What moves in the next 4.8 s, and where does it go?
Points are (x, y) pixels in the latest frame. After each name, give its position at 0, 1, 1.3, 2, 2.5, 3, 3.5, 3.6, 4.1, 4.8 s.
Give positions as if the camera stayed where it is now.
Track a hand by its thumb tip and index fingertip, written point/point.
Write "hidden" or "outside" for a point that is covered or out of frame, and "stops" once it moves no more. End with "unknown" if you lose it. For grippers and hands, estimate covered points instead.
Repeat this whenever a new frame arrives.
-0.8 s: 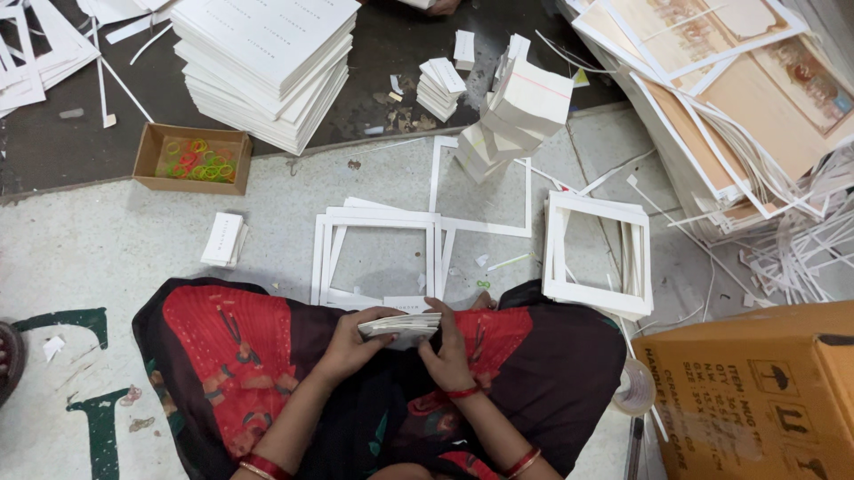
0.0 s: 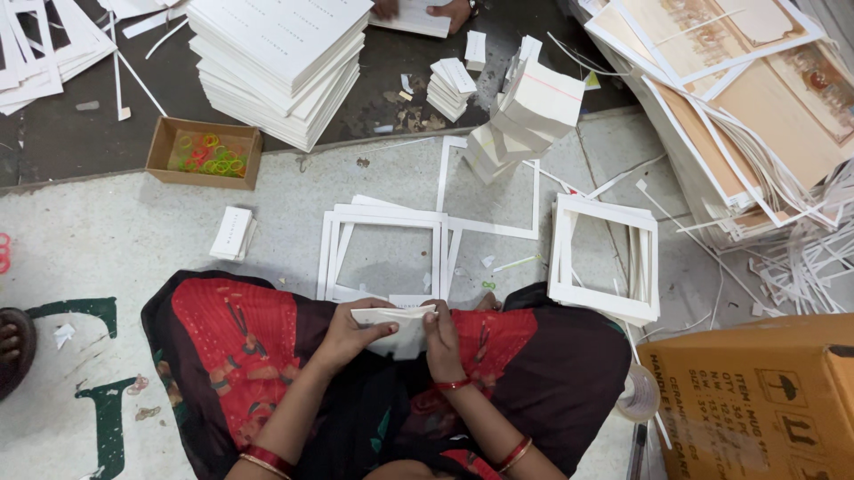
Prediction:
stack of small white cards: (395, 324) (396, 313) (399, 323) (441, 312) (432, 323) (391, 323) (434, 327) (425, 337) (420, 357) (419, 370)
stack of small white cards: hidden hidden hidden (372, 312) (371, 318) (378, 320) (384, 321) (384, 320) (387, 319) (391, 317)
left hand: (395, 328)/(394, 314) (396, 305)/(392, 297) (390, 305)/(391, 299) (370, 292)/(368, 288) (336, 289)/(383, 282) (355, 284)/(402, 273) (373, 291)/(383, 273) (373, 293)/(384, 276) (377, 294)/(387, 276) (392, 304)/(398, 277)
right hand: (429, 313)/(421, 310) (427, 293)/(424, 293) (425, 293)/(422, 292) (455, 281)/(455, 282) (457, 290)/(439, 295) (413, 290)/(403, 296) (455, 294)/(437, 301) (445, 301)/(426, 309) (432, 316)/(414, 323) (428, 339)/(414, 338)

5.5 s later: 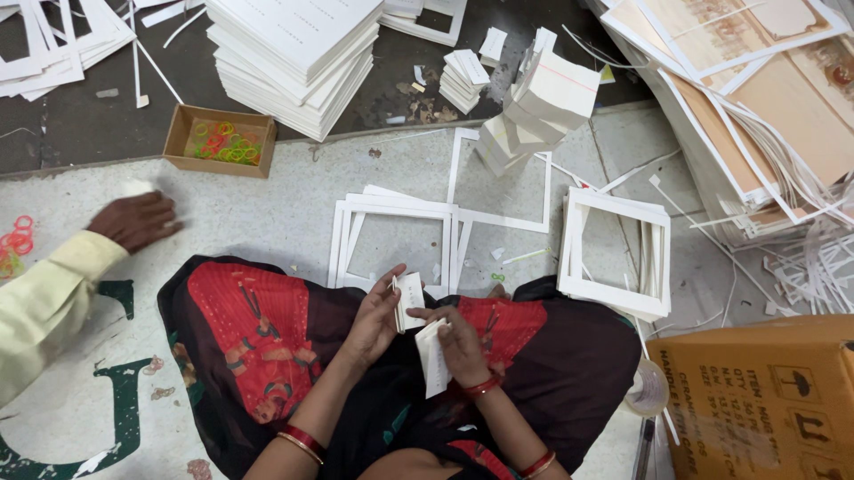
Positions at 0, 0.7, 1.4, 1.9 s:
stack of small white cards: (431, 357) (438, 333) (413, 321) (419, 325)
left hand: (397, 289)/(405, 266) (402, 293)/(411, 268) (399, 293)/(430, 275) (436, 339)/(438, 311)
right hand: (443, 324)/(430, 323) (457, 299)/(447, 294) (435, 291)/(426, 296) (432, 291)/(438, 278)

